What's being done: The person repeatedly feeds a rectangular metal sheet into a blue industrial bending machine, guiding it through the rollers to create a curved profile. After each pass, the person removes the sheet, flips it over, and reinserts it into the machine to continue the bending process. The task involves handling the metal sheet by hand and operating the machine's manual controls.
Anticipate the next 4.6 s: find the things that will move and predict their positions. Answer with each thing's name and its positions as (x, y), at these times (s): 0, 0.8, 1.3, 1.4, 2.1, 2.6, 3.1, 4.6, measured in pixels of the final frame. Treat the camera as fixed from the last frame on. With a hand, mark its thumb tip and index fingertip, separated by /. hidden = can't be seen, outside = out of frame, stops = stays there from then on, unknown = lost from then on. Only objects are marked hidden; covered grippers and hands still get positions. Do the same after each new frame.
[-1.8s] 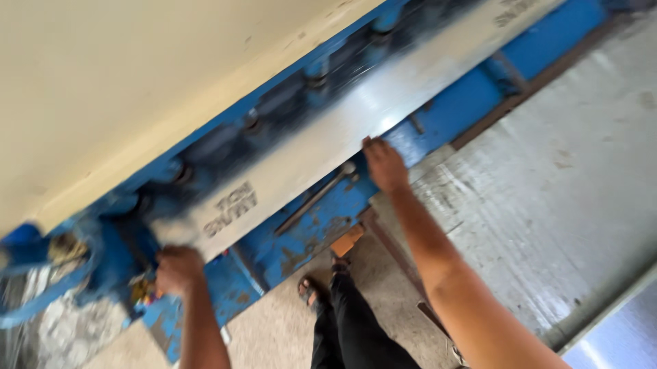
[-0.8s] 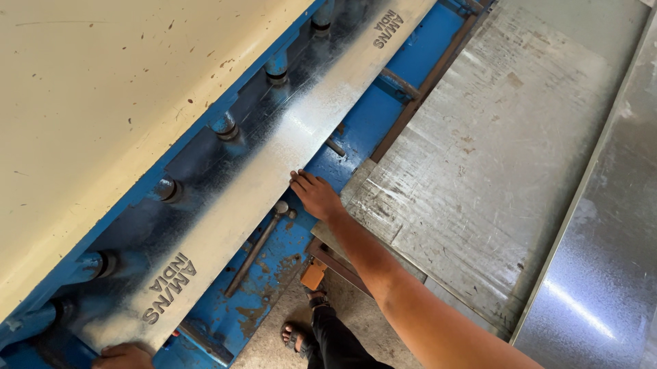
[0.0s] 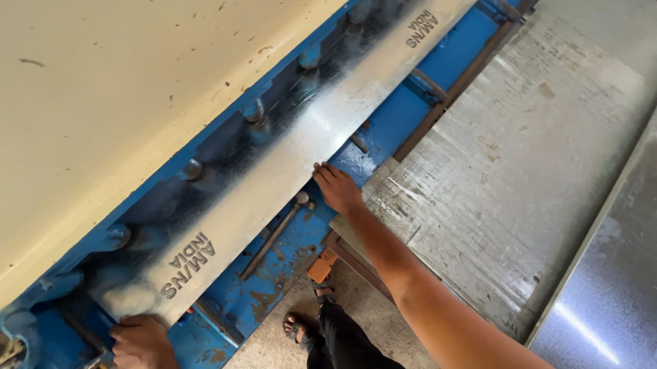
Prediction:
metal sheet stamped AM/NS INDIA: (308, 133) (310, 123) (297, 141) (297, 146) (281, 135) (281, 136) (279, 134) (296, 113)
left hand: (124, 321)/(128, 336) (144, 279)/(140, 287) (223, 249)/(211, 236) (217, 248)/(209, 233) (204, 240)/(198, 225) (203, 242)/(197, 227) (204, 240)/(198, 226) (195, 239)/(192, 228)
right hand: (324, 186)/(313, 172) (326, 169)/(331, 158) (333, 160)/(340, 154) (334, 154)/(341, 150) (322, 150)/(325, 143) (318, 150)/(320, 143) (316, 149)/(319, 140) (302, 147)/(302, 133)

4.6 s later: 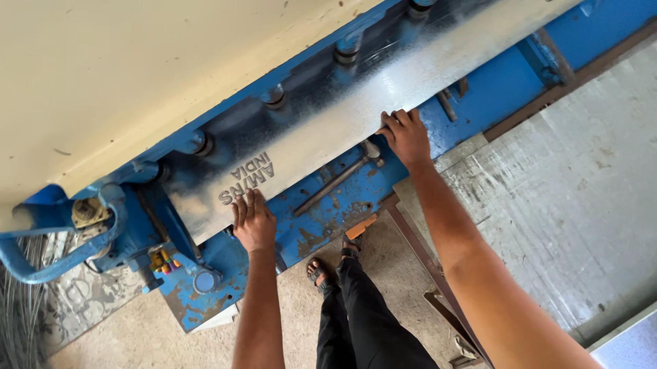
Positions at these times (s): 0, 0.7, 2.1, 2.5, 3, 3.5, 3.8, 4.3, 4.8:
metal sheet stamped AM/NS INDIA: (385, 92) (380, 77) (436, 72) (435, 86) (476, 120) (595, 209) (582, 259) (544, 271) hidden
plain galvanized metal sheet: (634, 346) (634, 346) (634, 346) (634, 346) (634, 346) (634, 346) (634, 346) (634, 346) outside
left hand: (255, 201)/(255, 190) (250, 206)/(249, 194) (293, 189)/(288, 175) (292, 197)/(286, 182) (318, 212)/(303, 188) (396, 251)/(382, 227) (426, 254)/(422, 239) (444, 296)/(447, 288) outside
right hand: (380, 130)/(384, 115) (364, 131)/(368, 113) (396, 148)/(407, 131) (330, 196)/(328, 196) (363, 207)/(363, 212) (468, 299)/(460, 297) (512, 327)/(505, 324) outside outside

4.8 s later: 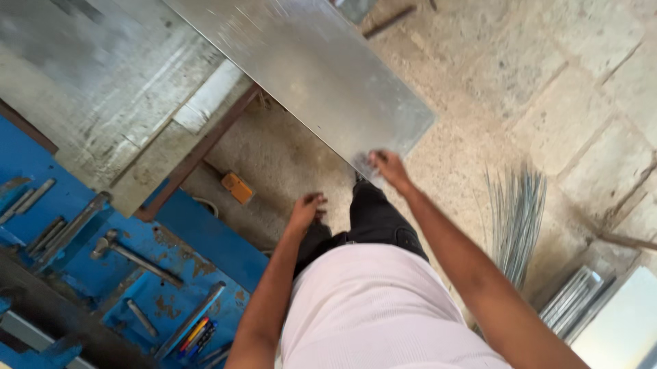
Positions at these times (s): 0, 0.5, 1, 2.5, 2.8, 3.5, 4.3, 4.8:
plain galvanized metal sheet: (313, 62) (299, 73) (317, 84) (234, 18) (242, 41) (162, 218) (97, 272) (101, 262)
left hand: (320, 197)/(322, 193) (346, 161)/(325, 159) (347, 166)/(335, 170) (332, 174)/(335, 176) (308, 191)/(310, 195) (215, 348)/(224, 346) (239, 351)/(250, 348) (212, 367)/(219, 363)
right hand: (370, 153)/(369, 153) (397, 120)/(404, 104) (388, 113)/(394, 95) (379, 105)/(388, 101) (371, 130)/(375, 129) (307, 270)/(308, 261) (185, 238)/(190, 231) (146, 245)/(151, 243)

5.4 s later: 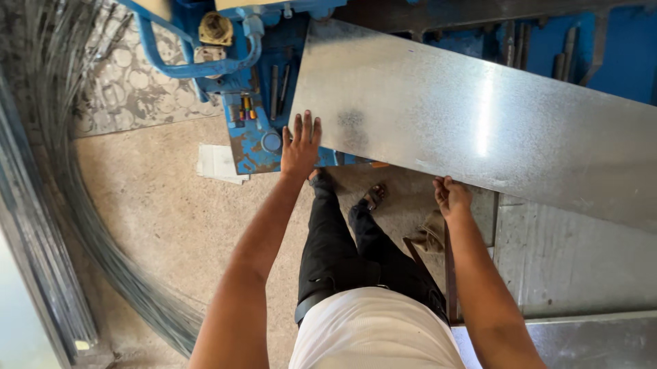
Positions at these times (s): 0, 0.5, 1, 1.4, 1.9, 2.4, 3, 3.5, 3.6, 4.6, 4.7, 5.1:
plain galvanized metal sheet: (483, 125) (457, 93) (450, 88) (432, 91) (417, 84) (425, 63) (416, 50) (417, 41) (418, 38) (396, 58) (394, 58) (402, 50)
left hand: (312, 138)/(317, 113) (340, 142)/(352, 122) (348, 124)/(352, 118) (349, 125)/(351, 119) (341, 123)/(350, 108) (341, 112)/(347, 98) (339, 105)/(342, 92) (336, 98)/(339, 86) (336, 95)/(339, 84) (322, 107)/(319, 91) stops
right hand: (447, 175)/(445, 176) (431, 150)/(428, 152) (436, 148)/(432, 149) (440, 137)/(428, 144) (408, 119)/(407, 121) (409, 101)/(410, 101) (444, 84)/(446, 97) (479, 65)/(494, 56) (476, 69)/(491, 58) (375, 93)/(367, 79) stops

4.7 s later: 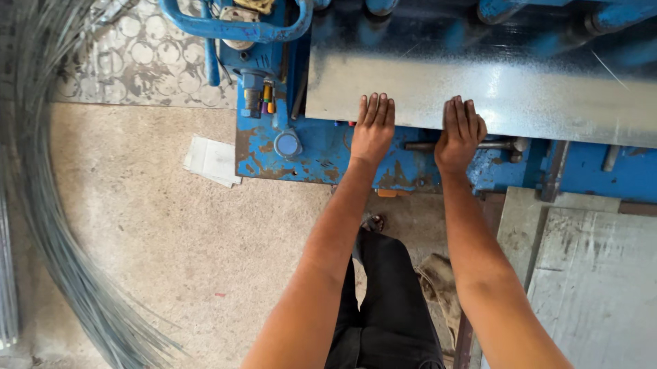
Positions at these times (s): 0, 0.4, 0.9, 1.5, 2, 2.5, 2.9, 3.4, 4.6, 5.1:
plain galvanized metal sheet: (488, 87) (500, 80) (512, 78) (520, 75) (553, 69) (579, 75) (584, 84) (553, 80) (541, 76) (533, 73)
left hand: (385, 118)/(388, 99) (382, 116)/(386, 97) (381, 116)/(385, 96) (377, 113)/(382, 95) (369, 120)/(374, 97) (380, 134)/(380, 118) (384, 132)/(385, 109) (399, 124)/(400, 101) (394, 114)/(399, 92) (395, 112)/(400, 89)
right hand: (452, 117)/(449, 101) (451, 115)/(448, 97) (452, 116)/(449, 97) (444, 122)/(448, 94) (437, 121)/(444, 93) (431, 141)/(442, 110) (444, 137)/(456, 105) (445, 127)/(466, 102) (444, 113)/(462, 92) (443, 112)/(462, 90)

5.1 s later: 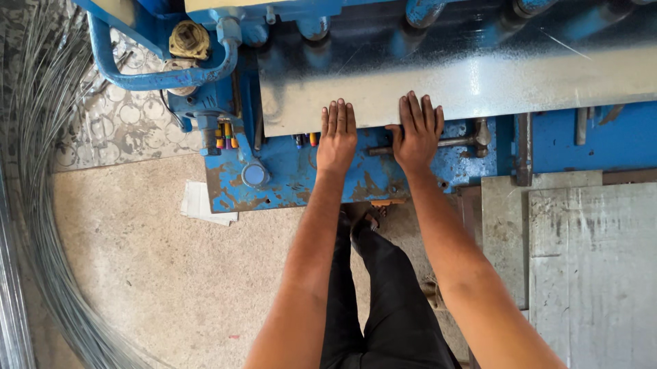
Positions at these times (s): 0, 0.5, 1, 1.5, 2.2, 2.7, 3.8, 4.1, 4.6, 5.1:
plain galvanized metal sheet: (467, 72) (458, 72) (458, 75) (450, 74) (450, 72) (457, 70) (468, 62) (467, 63) (468, 69) (458, 71)
left hand: (345, 125)/(345, 102) (342, 122)/(343, 101) (343, 120)/(345, 103) (342, 118)/(344, 100) (341, 116)/(343, 97) (341, 115)/(343, 96) (335, 117)/(336, 98) (334, 117)/(335, 98) (335, 118)/(336, 99) (318, 130)/(317, 110)
right hand: (388, 120)/(403, 96) (385, 119)/(400, 96) (385, 120)/(400, 98) (382, 117)/(399, 96) (381, 115)/(398, 94) (382, 114)/(399, 93) (376, 115)/(392, 92) (376, 116)/(392, 92) (376, 117)/(393, 94) (359, 125)/(373, 103)

